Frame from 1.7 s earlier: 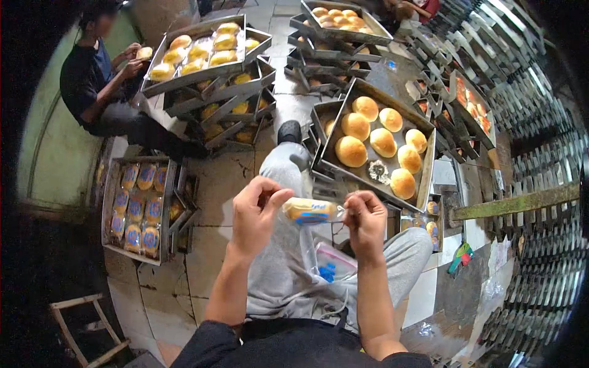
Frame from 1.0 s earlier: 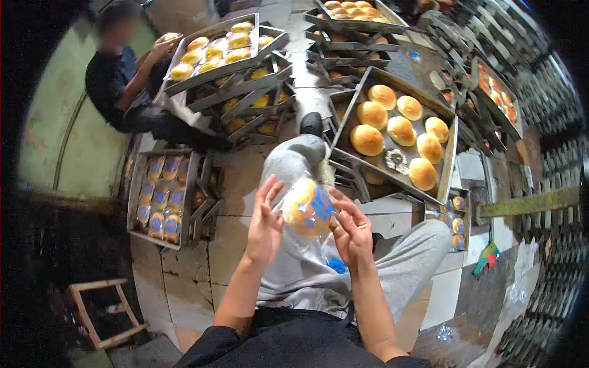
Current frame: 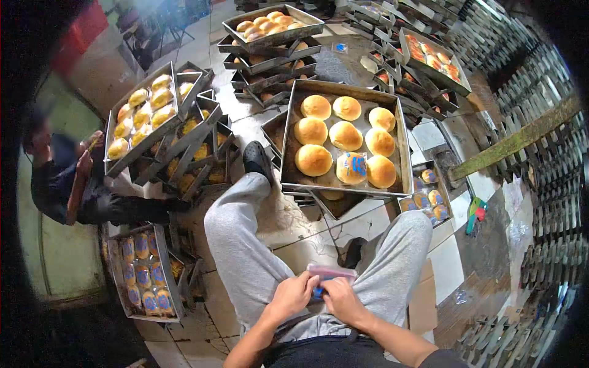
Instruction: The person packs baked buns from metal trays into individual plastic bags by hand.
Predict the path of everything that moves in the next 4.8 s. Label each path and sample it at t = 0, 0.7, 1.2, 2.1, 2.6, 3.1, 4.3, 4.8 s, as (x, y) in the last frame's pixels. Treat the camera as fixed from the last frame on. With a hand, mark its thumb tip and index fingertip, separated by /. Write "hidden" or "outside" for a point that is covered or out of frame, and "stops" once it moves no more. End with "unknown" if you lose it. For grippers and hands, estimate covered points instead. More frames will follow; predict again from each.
round golden bun: (381, 171) (381, 171) (380, 171) (379, 219) (317, 210) (315, 206) (288, 238) (278, 243)
clear plastic bag with blue print: hidden (352, 238) (263, 210) (295, 200) (318, 204) (319, 207) (291, 234) (281, 243)
left hand: (317, 282)/(311, 280) (379, 277)/(392, 248) (238, 191)/(260, 178) (275, 197)/(298, 189) (281, 212)/(307, 202) (284, 207)/(309, 198) (255, 257)/(251, 255) (233, 253)/(228, 258)
right hand: (325, 296)/(322, 289) (343, 278)/(360, 232) (388, 174)/(394, 170) (390, 240)/(391, 212) (313, 253)/(308, 228) (302, 258)/(301, 258) (313, 230)/(310, 232) (295, 237)/(295, 234)

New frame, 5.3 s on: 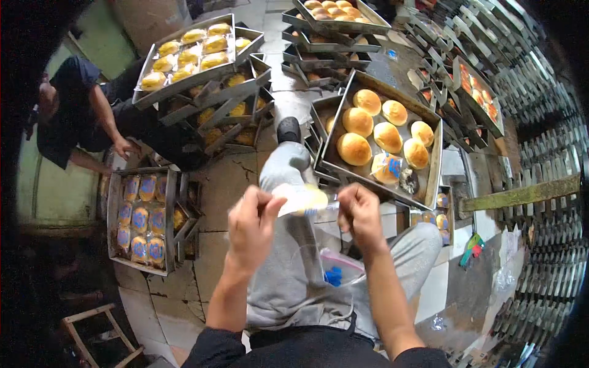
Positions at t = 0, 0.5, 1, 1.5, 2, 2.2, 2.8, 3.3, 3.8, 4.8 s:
round golden bun: (302, 199) (309, 223) (413, 181) stops
round golden bun: (387, 137) (387, 137) (387, 137) (387, 137) (387, 137) (387, 137) (387, 137) (389, 141) (371, 228) (334, 190)
clear plastic bag with blue print: (304, 201) (312, 224) (414, 181) stops
clear plastic bag with blue print: hidden hidden hidden hidden (366, 259) (364, 231) (296, 163) (317, 160) (327, 184) (335, 198)
left hand: (282, 198)/(269, 206) (311, 228)/(298, 196) (326, 245)/(327, 234) (335, 266)/(329, 266) (347, 245)/(351, 238) (355, 255)/(368, 246) (280, 151)/(303, 147) (300, 147)/(319, 143) (308, 161)/(331, 164) (311, 182)/(329, 174)
right hand: (341, 193)/(340, 201) (361, 241)/(356, 212) (420, 208)/(428, 204) (339, 283)/(339, 277) (383, 270)/(384, 262) (351, 285)/(363, 253) (367, 167)/(371, 154) (389, 135)/(399, 134) (365, 249)/(369, 226) (321, 267)/(323, 266)

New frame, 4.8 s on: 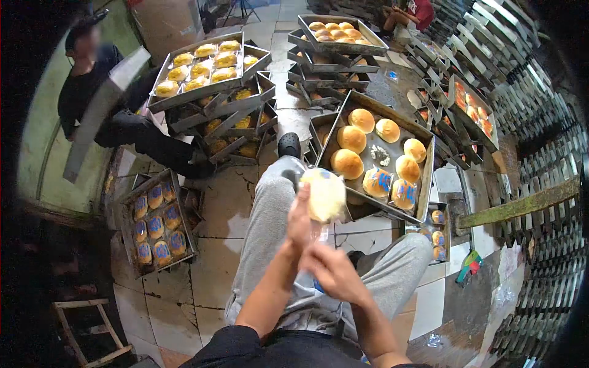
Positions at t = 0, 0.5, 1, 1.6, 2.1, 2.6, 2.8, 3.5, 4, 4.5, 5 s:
round golden bun: (323, 194) (296, 232) (300, 239) (296, 238) (293, 232) (354, 206) (381, 188) (383, 151) stops
clear plastic bag with blue print: (322, 198) (296, 231) (302, 240) (300, 236) (296, 232) (356, 206) (384, 189) (384, 151) stops
clear plastic bag with blue print: hidden hidden hidden hidden hidden hidden hidden hidden (334, 256) (358, 236) (316, 176)
left hand: (302, 184)/(320, 180) (280, 233)/(274, 225) (277, 224)/(269, 226) (265, 199)/(258, 204) (266, 247)/(258, 229) (320, 203)/(320, 191) (333, 233)/(330, 226) (336, 256)/(330, 255) (329, 244)/(325, 239) (362, 214)/(358, 195) (304, 166)/(314, 164)
right hand: (307, 261)/(309, 260) (324, 227)/(321, 224) (338, 228)/(337, 226) (326, 200)/(324, 204) (308, 239)/(301, 236) (360, 211)/(356, 202) (393, 185)/(387, 180) (320, 285)/(324, 270) (345, 262)/(343, 247) (335, 263)/(337, 234) (387, 139)/(394, 139)

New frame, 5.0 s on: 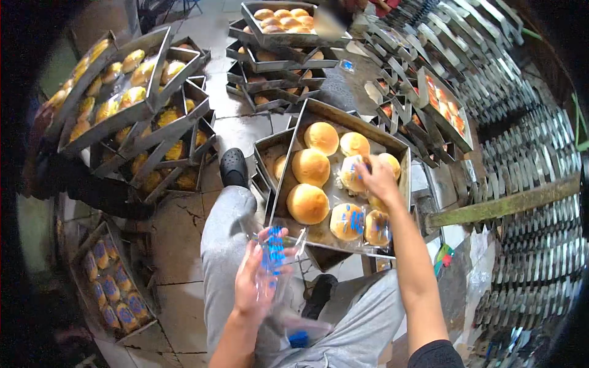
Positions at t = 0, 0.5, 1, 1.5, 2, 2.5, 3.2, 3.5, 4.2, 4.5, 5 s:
round golden bun: (355, 144) (359, 150) (316, 330) (268, 294) (248, 261) (260, 318) (242, 276) (244, 292) (358, 149) stops
clear plastic bag with blue print: (274, 255) (280, 250) (258, 229) (269, 243) (257, 228) (260, 298) (247, 270) (245, 289) (360, 149) stops
left hand: (256, 248)/(269, 231) (257, 248)/(270, 225) (226, 271)/(246, 263) (245, 318)/(261, 294) (209, 325)/(247, 303) (247, 366)/(238, 363) (216, 348)/(207, 351) (225, 339)/(206, 317) (308, 334)/(305, 318) (300, 330)/(299, 323) (312, 348)/(314, 334)
right hand: (359, 165)/(366, 161) (360, 145)/(367, 144) outside/(304, 345) outside outside (285, 347)/(284, 345) (281, 306)/(281, 312) (278, 317)/(261, 313) (386, 191)/(395, 183) (301, 343)/(305, 342) (323, 349)/(323, 346)

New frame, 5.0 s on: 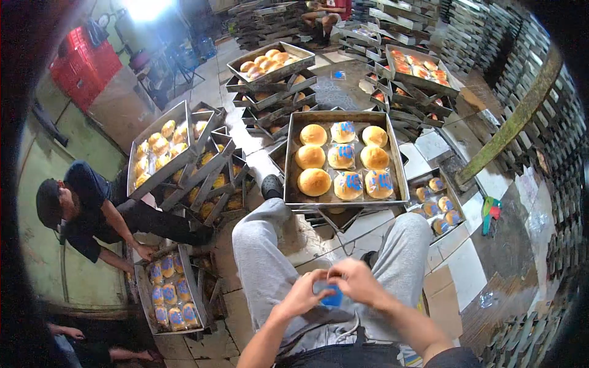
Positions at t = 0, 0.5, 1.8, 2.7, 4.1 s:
round golden bun: (375, 157) (375, 157) (367, 155) (377, 162) (299, 216)
clear plastic bag with blue print: (326, 287) (337, 227) (280, 219) (284, 222) (304, 216)
left hand: (330, 288)/(330, 274) (331, 267)/(352, 251) (250, 205)/(267, 191) (259, 204)/(273, 193) (270, 221)/(293, 206)
right hand: (332, 281)/(331, 277) (326, 283)/(333, 241) (375, 143)/(377, 144) (360, 154)/(361, 144) (292, 244)/(291, 239)

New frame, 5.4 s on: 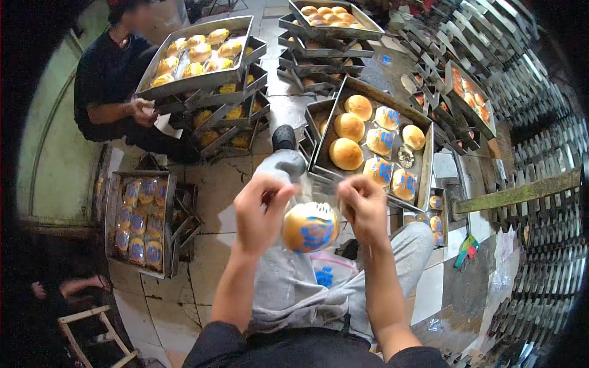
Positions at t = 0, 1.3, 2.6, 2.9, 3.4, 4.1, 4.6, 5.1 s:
round golden bun: (310, 227) (406, 157) stops
round golden bun: (413, 137) (413, 137) (413, 137) (413, 137) (416, 141) (329, 201) (312, 175) (305, 229)
clear plastic bag with blue print: (312, 224) (408, 156) stops
clear plastic bag with blue print: hidden hidden (393, 204) (297, 158) (311, 161) (317, 178) (312, 180) (306, 231)
left hand: (294, 188)/(281, 193) (339, 240)/(337, 228) (394, 213)/(393, 194) (280, 151)/(297, 143) (296, 150)/(313, 140) (302, 172)/(329, 168) (284, 166)/(321, 164) (288, 225)/(283, 214)
right hand: (341, 185)/(342, 189) (369, 229)/(372, 233) (352, 255)/(388, 206) (397, 155)/(398, 150) (421, 140)/(425, 138) (335, 237)/(334, 220) (325, 293)/(325, 292) (327, 218)/(327, 213)

